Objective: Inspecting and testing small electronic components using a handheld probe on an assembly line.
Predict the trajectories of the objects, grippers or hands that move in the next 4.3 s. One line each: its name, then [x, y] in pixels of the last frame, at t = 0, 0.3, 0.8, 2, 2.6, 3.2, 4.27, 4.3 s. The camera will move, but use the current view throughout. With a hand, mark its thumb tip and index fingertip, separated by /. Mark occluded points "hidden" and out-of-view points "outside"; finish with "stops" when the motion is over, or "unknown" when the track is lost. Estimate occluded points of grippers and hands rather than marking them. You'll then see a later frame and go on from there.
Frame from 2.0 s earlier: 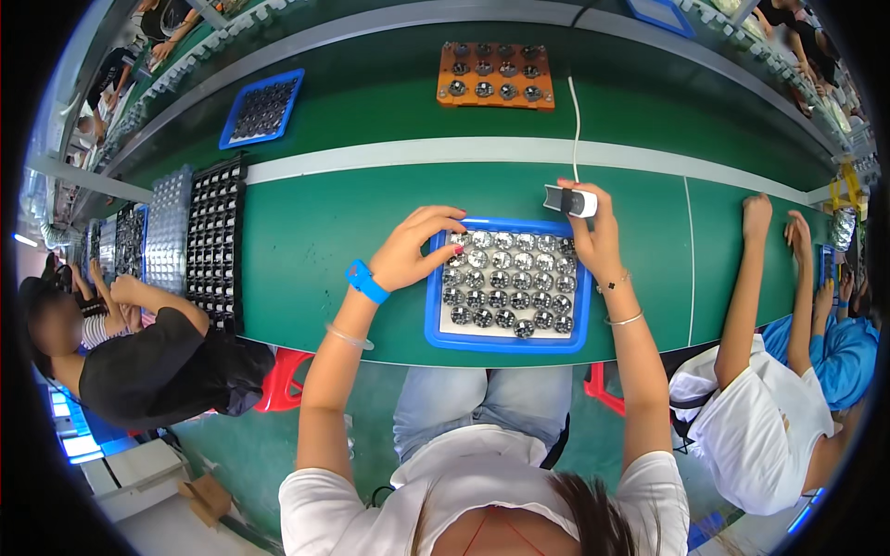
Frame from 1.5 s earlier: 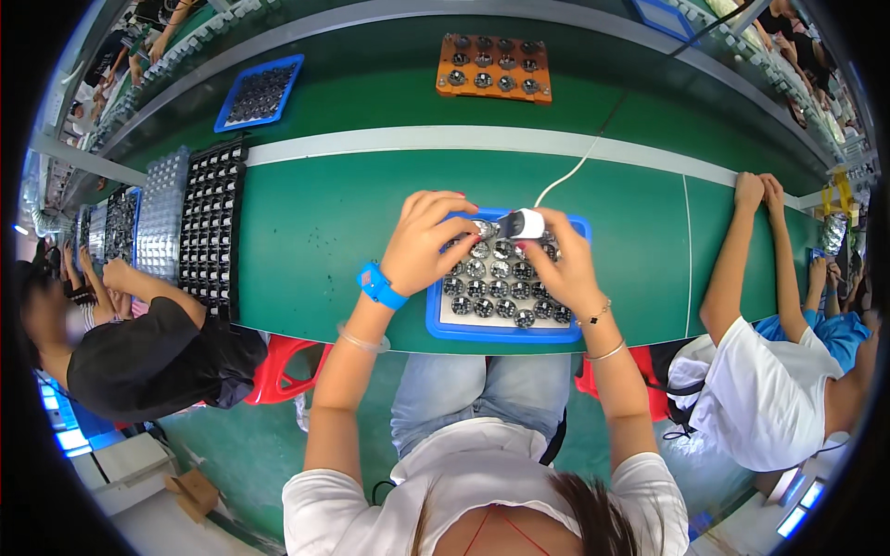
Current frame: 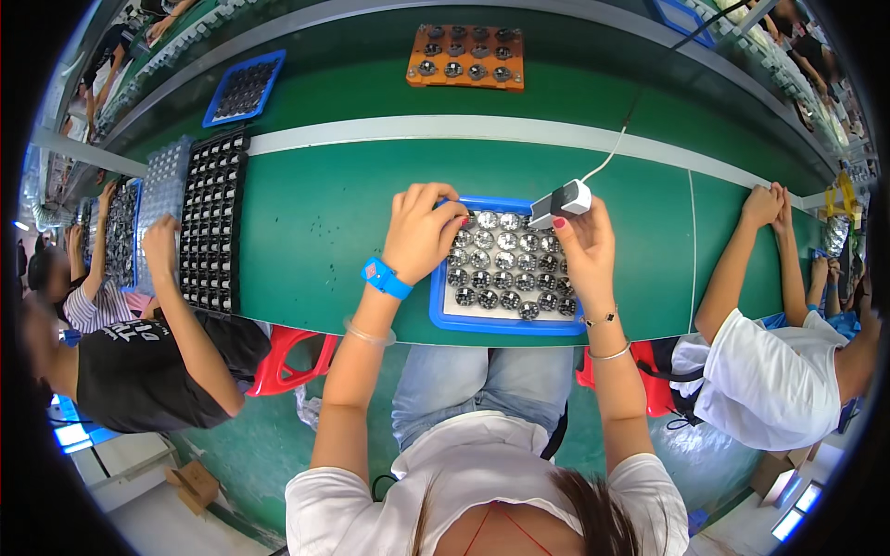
white and black corded test probe: [562, 203] [557, 211] [524, 218] [588, 209] [568, 224] [604, 220] [619, 230] [616, 229]
left hand: [460, 220]/[461, 218] [457, 225]/[458, 218] [496, 234]/[494, 227] [502, 233]/[503, 224] [537, 238]/[536, 227] [551, 234]/[546, 223] [584, 238]/[581, 231] [585, 239]/[583, 232]
right hand: [554, 219]/[565, 192] [550, 230]/[560, 200] [525, 237]/[531, 209] [576, 227]/[589, 197] [569, 240]/[573, 213] [598, 237]/[609, 210] [615, 243]/[626, 217] [612, 243]/[622, 217]

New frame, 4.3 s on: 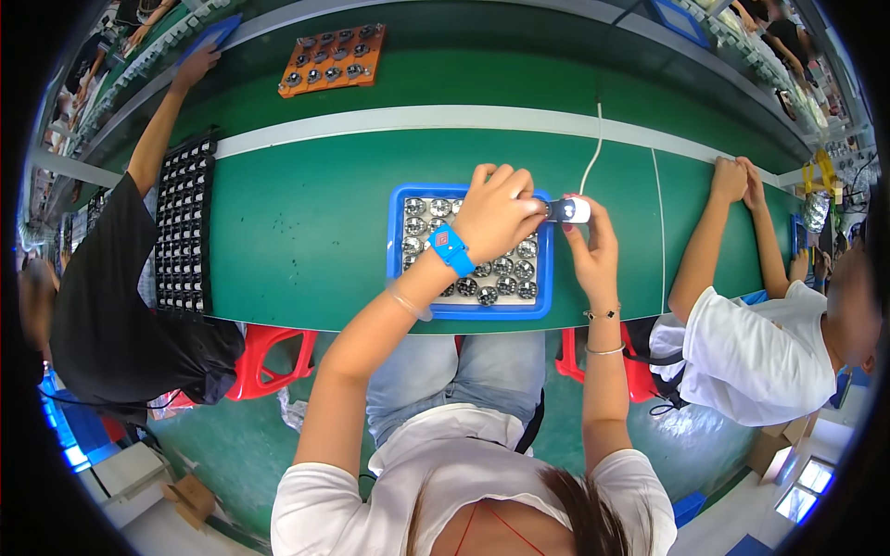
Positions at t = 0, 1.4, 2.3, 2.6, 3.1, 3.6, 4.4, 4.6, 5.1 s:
white and black corded test probe: [569, 210] [568, 229] [584, 251] [569, 252] [592, 260] [569, 278] [569, 299] [591, 292] [569, 297]
round chrome component: [524, 270] hidden hidden [545, 251] hidden hidden [533, 252] stops
round chrome component: [487, 295] [487, 295] hidden hidden hidden hidden hidden hidden [514, 290]
left hand: [538, 221]/[535, 214] [536, 242]/[536, 233] [537, 258]/[534, 248] [541, 264]/[538, 256] [533, 268]/[530, 259] [538, 287]/[537, 278] [540, 308]/[540, 298] [535, 308]/[536, 298] [510, 301]/[509, 293]
right hand: [565, 224]/[574, 198] [561, 242]/[569, 217] [578, 261]/[590, 236] [564, 263]/[573, 240] [586, 271]/[598, 248] [565, 287]/[577, 264] [562, 310]/[572, 286] [580, 304]/[593, 280] [563, 307]/[574, 282]

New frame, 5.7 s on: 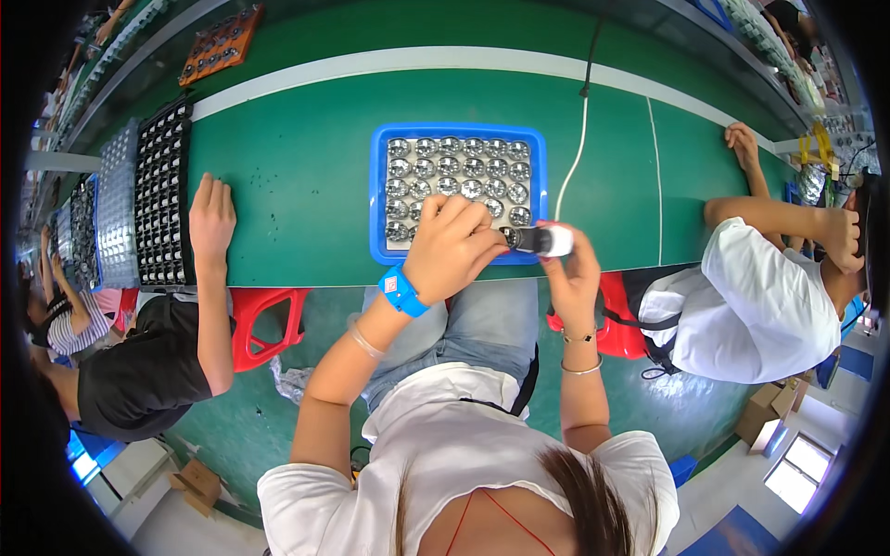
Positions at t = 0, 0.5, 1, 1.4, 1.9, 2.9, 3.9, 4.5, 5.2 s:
white and black corded test probe: [547, 240] [529, 248] [541, 232] [510, 237] [522, 228] [477, 239] [477, 235] [476, 215] [447, 209]
round chrome component: [509, 238] [481, 235] [481, 235] [481, 235] [481, 235] hidden hidden hidden hidden
left hand: [501, 252]/[500, 242] [465, 253]/[469, 240] [468, 252]/[469, 242] [442, 246]/[444, 230] [448, 254]/[449, 239] [427, 250]/[425, 243] [403, 249]/[400, 233] [406, 254]/[402, 243] [403, 230]/[397, 223]
right hand: [545, 252]/[554, 225] [528, 258]/[536, 229] [527, 247]/[540, 220] [510, 250]/[517, 221] [508, 245]/[524, 214] [474, 252]/[473, 220] [475, 251]/[473, 220] [468, 234]/[472, 200] [449, 224]/[446, 191]

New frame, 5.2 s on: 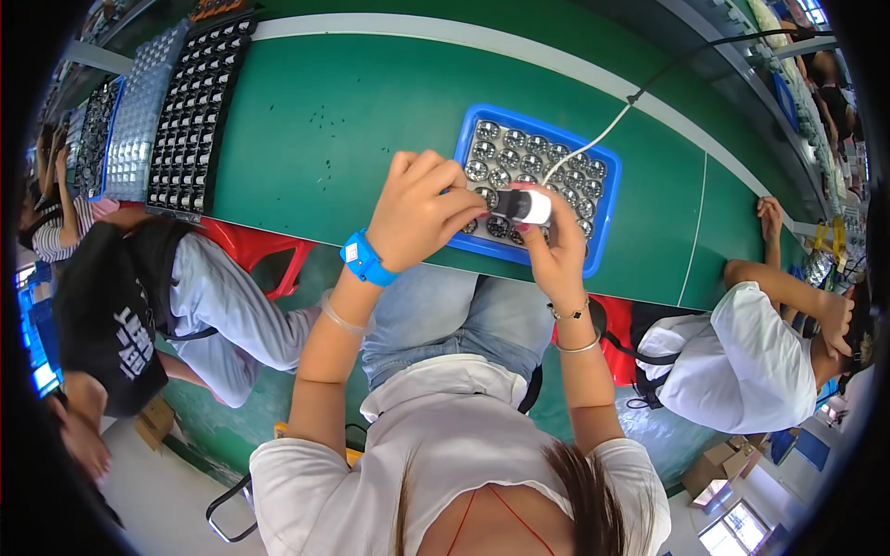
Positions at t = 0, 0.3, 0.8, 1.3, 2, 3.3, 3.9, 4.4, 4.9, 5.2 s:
white and black corded test probe: [523, 206] [554, 200] [539, 210] [568, 212] [603, 221] [610, 227] [607, 224] [606, 228] [611, 229] [615, 233]
left hand: [477, 215]/[475, 207] [481, 214]/[477, 200] [504, 217]/[502, 207] [517, 220]/[519, 208] [534, 222]/[531, 212] [567, 233]/[565, 225] [573, 230]/[574, 222] [570, 233]/[586, 210] [577, 244]/[595, 198] [573, 243]/[595, 199]
right hand: [520, 221]/[526, 188] [547, 214]/[556, 182] [539, 222]/[545, 191] [561, 227]/[571, 198] [597, 231]/[607, 204] [606, 237]/[615, 211] [601, 234]/[611, 208] [599, 240]/[609, 212] [604, 241]/[612, 215] [607, 243]/[614, 215]

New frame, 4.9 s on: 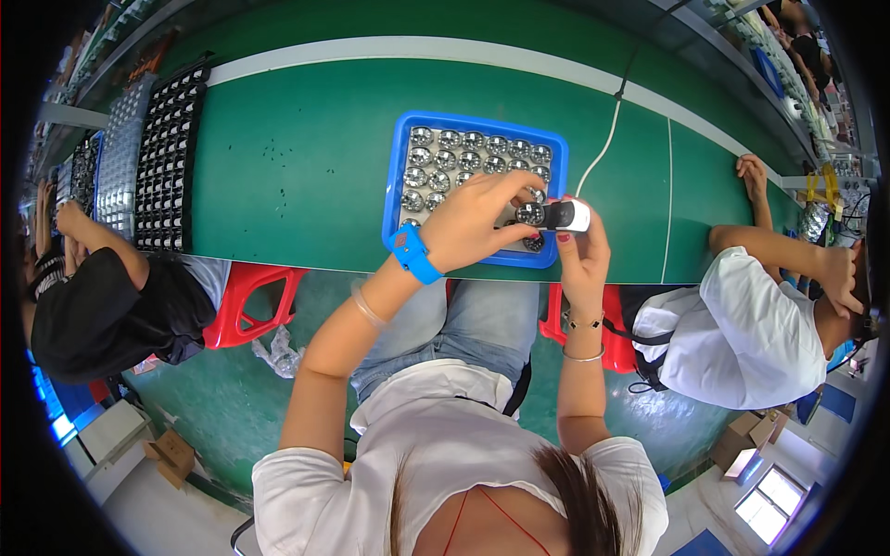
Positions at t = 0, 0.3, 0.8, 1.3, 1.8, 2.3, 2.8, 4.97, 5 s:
white and black corded test probe: [566, 215] [569, 218] [570, 222] [571, 223] [571, 222] [603, 212] [582, 204] [507, 184] [506, 184]
left hand: [529, 236]/[538, 186] [525, 235]/[539, 188] [527, 238]/[540, 189] [528, 238]/[538, 188] [527, 236]/[533, 209] [521, 226]/[518, 222] [514, 200]/[510, 192] [470, 201]/[472, 187] [470, 201]/[471, 186]
right hand: [559, 229]/[566, 201] [561, 231]/[567, 201] [560, 234]/[564, 204] [559, 234]/[563, 206] [565, 233]/[570, 204] [601, 223]/[606, 194] [575, 217]/[583, 190] [510, 201]/[508, 168] [510, 201]/[508, 167]

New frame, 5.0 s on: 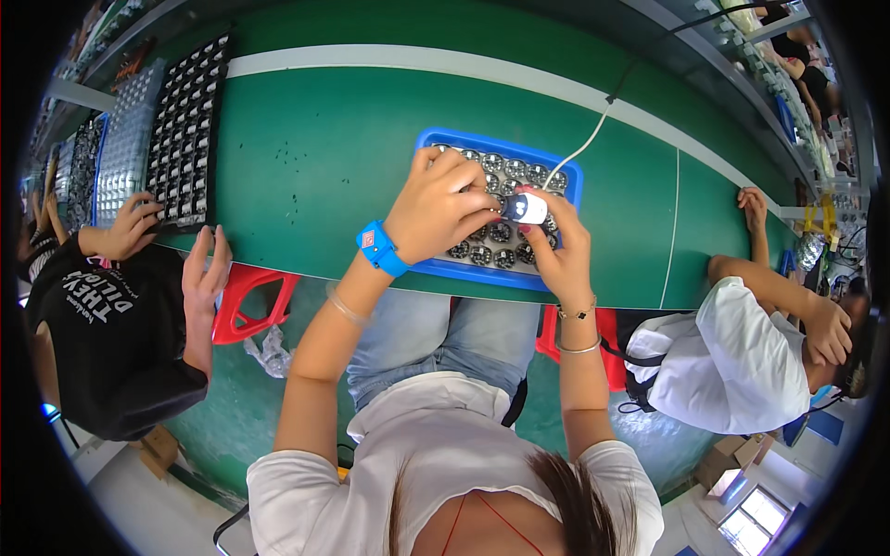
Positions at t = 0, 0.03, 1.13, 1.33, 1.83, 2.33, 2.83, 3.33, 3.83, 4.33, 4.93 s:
white and black corded test probe: [524, 208] [523, 208] [532, 197] [542, 216] [515, 236] [530, 223] [479, 226] [526, 218] [467, 231] [502, 193] [466, 179]
round chrome component: [496, 206] [496, 205] [491, 198] [498, 217] [466, 237] [462, 226] hidden hidden hidden hidden hidden
round chrome component: hidden hidden hidden hidden hidden hidden hidden hidden [436, 228] [419, 214] hidden
left hand: [487, 222]/[491, 209] [487, 222]/[490, 208] [493, 215]/[496, 171] [499, 236]/[504, 190] [475, 262]/[477, 217] [457, 235]/[458, 223] [439, 237]/[440, 229] [438, 242]/[442, 226] [431, 244]/[429, 232] [420, 225]/[413, 214] [425, 195]/[424, 183]
right hand: [526, 225]/[527, 192] [526, 224]/[527, 192] [526, 211]/[534, 182] [530, 232]/[539, 202] [505, 252]/[513, 222] [525, 236]/[535, 205] [480, 248]/[485, 215] [521, 234]/[533, 204] [470, 250]/[470, 217] [494, 214]/[507, 177] [460, 200]/[465, 162]

